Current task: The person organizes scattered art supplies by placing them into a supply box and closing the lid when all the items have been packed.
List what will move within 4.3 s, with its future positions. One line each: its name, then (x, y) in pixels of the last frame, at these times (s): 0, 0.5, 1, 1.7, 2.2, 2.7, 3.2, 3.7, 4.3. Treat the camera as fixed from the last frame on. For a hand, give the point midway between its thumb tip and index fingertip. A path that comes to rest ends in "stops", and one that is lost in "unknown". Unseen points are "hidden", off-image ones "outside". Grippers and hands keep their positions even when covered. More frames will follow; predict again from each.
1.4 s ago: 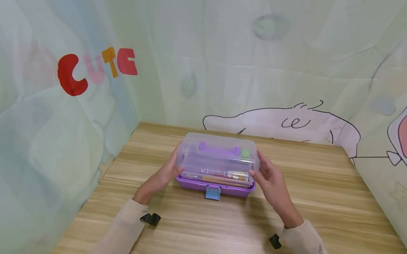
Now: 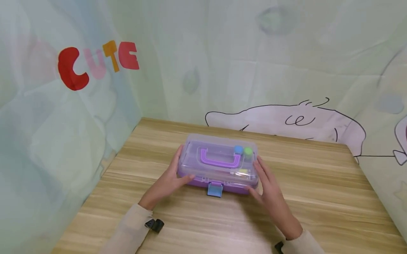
right hand: (240, 175) (218, 174) (213, 168) (208, 171) (207, 181) (207, 181) (208, 181) (206, 185) (216, 172)

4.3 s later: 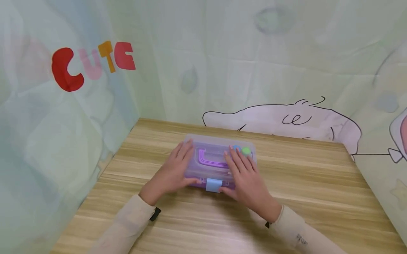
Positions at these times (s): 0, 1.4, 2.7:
left hand: (191, 163) (204, 167) (204, 167)

